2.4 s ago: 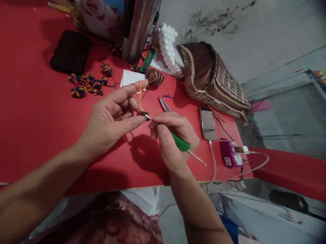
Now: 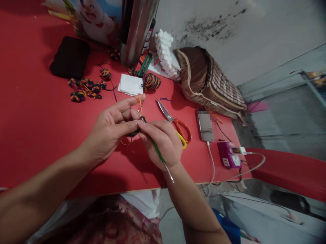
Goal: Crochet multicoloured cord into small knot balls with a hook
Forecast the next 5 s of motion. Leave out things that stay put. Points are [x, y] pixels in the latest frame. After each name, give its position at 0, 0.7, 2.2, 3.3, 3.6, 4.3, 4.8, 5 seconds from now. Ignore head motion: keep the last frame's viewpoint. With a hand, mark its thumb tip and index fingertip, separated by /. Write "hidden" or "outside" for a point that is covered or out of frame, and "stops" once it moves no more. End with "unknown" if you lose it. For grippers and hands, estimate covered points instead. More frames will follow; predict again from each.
green-handled crochet hook: [158, 152] [152, 150] [174, 153] [184, 132] [184, 130] [180, 131] stops
multicoloured crocheted cord piece: [134, 130] [133, 132] [131, 122] [135, 131] [135, 131] [135, 125] [136, 128] [136, 125]
left hand: [147, 122]/[146, 97] [146, 120]/[148, 91] [141, 119]/[149, 95] [144, 131]/[158, 110] [146, 131]/[158, 108] [147, 126]/[156, 104] [152, 124]/[155, 105] [150, 127]/[154, 102]
right hand: [140, 133]/[136, 124] [137, 131]/[133, 118] [149, 133]/[145, 134] [158, 125]/[157, 131] [160, 124]/[159, 130] [162, 120]/[160, 126] [156, 126]/[154, 128] [158, 123]/[156, 127]

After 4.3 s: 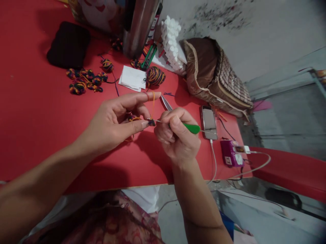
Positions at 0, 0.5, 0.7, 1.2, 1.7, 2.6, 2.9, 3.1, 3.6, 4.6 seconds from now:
green-handled crochet hook: [188, 127] [188, 132] [188, 129] [186, 135] [187, 129] [159, 144] [163, 147] [157, 147] [172, 143] [182, 142]
left hand: [151, 122]/[162, 98] [156, 120]/[160, 99] [155, 123]/[160, 96] [156, 121]/[158, 96] [155, 117]/[154, 93] [157, 122]/[148, 93] [155, 121]/[150, 92] stops
right hand: [169, 116]/[165, 122] [161, 122]/[158, 124] [165, 118]/[161, 123] [162, 124]/[157, 127] [168, 115]/[159, 119] [144, 125]/[134, 121] [143, 129]/[135, 122] [143, 128]/[137, 119] [151, 129]/[143, 121] [158, 126]/[151, 122]

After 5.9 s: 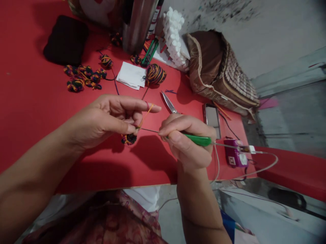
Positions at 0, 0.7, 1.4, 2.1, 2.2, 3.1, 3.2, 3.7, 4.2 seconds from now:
green-handled crochet hook: [196, 140] [189, 127] [176, 117] [173, 115] [173, 117] [178, 120] [178, 119] [174, 118] [171, 116]
multicoloured crocheted cord piece: [130, 138] [143, 121] [139, 127] [136, 128] [136, 129] [143, 125] [143, 126] [143, 126] [138, 124]
left hand: [145, 132]/[161, 111] [155, 123]/[158, 103] [155, 118]/[145, 120] [156, 117]/[142, 118] [157, 116]/[143, 118] [155, 116]/[152, 113] [155, 116]/[151, 114] [154, 118]/[148, 114] [148, 113]/[145, 116]
right hand: [168, 136]/[160, 133] [168, 114]/[161, 118] [147, 113]/[151, 114] [147, 120]/[155, 113] [147, 121]/[156, 106] [168, 106]/[161, 110] [169, 105]/[161, 112] [169, 104]/[161, 111] [167, 103]/[160, 109]

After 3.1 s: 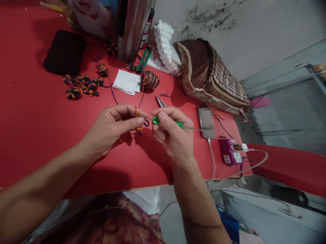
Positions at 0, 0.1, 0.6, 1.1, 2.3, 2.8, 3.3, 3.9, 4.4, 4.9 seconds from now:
green-handled crochet hook: [169, 123] [169, 122] [166, 121] [163, 119] [159, 116] [169, 127] [164, 142] [163, 146] [157, 149] [153, 153]
multicoloured crocheted cord piece: [139, 129] [138, 129] [138, 129] [134, 128] [138, 122] [150, 127] [136, 131] [132, 134] [128, 142] [129, 141]
left hand: [149, 120]/[146, 117] [149, 120]/[145, 118] [147, 121]/[142, 118] [142, 117]/[140, 120] [143, 109]/[139, 120] [128, 105]/[127, 101] [146, 133]/[139, 132] [141, 130]/[138, 133] [135, 132]/[135, 134] [130, 135]/[133, 139]
right hand: [159, 110]/[154, 114] [160, 110]/[154, 116] [160, 109]/[154, 115] [158, 108]/[153, 113] [162, 104]/[154, 113] [173, 118]/[163, 121] [162, 128]/[155, 132] [156, 134]/[151, 132] [144, 139]/[144, 134] [140, 142]/[135, 137]

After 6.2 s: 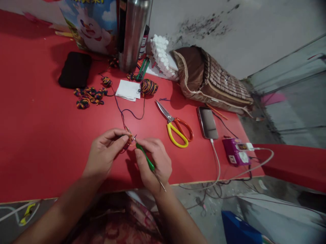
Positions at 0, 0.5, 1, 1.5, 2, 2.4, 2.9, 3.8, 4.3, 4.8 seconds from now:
green-handled crochet hook: [146, 159] [145, 161] [135, 164] [130, 167] [131, 178] [139, 166] [161, 173] [166, 163] [162, 150] [163, 147]
multicoloured crocheted cord piece: [127, 140] [127, 143] [124, 147] [123, 148] [126, 153] [122, 154] [123, 146] [119, 146] [128, 144] [127, 140]
left hand: [130, 136]/[129, 136] [132, 136]/[130, 138] [131, 138]/[127, 140] [130, 141]/[125, 143] [138, 152]/[133, 158] [135, 138]/[130, 142] [132, 144]/[131, 146] [129, 141]/[128, 145] [137, 145]/[134, 142] [140, 138]/[138, 137]
right hand: [137, 150]/[132, 141] [135, 151]/[131, 142] [123, 152]/[127, 144] [137, 148]/[139, 153] [131, 136]/[135, 141] [130, 157]/[134, 153] [144, 152]/[140, 156] [151, 147]/[144, 158] [153, 136]/[144, 147] [155, 131]/[145, 144]

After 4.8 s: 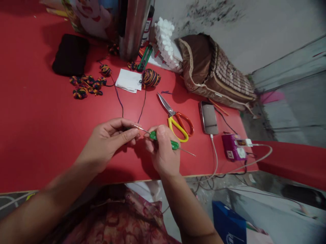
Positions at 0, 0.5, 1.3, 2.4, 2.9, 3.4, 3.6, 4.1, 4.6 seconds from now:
green-handled crochet hook: [165, 140] [169, 129] [136, 96] [134, 92] [132, 92] [153, 115] [158, 123] [171, 118] [149, 120]
multicoloured crocheted cord piece: [127, 133] [129, 135] [122, 123] [121, 124] [120, 124] [124, 132] [128, 135] stops
scissors with yellow and red handles: [172, 113] [172, 113] [171, 114] [144, 143] [157, 143] [159, 108] stops
left hand: [141, 131]/[139, 130] [147, 121]/[141, 126] [122, 109]/[127, 109] [125, 109]/[128, 107] [124, 110]/[126, 108] [138, 118]/[132, 120] [144, 122]/[135, 122] [140, 124]/[137, 122] [143, 127]/[142, 130]
right hand: [158, 124]/[145, 137] [152, 109]/[151, 132] [178, 129]/[177, 116] [146, 151]/[138, 151] [150, 149]/[153, 147] [154, 129]/[160, 107] [145, 119]/[141, 118] [160, 111]/[153, 103] [137, 119]/[135, 114]

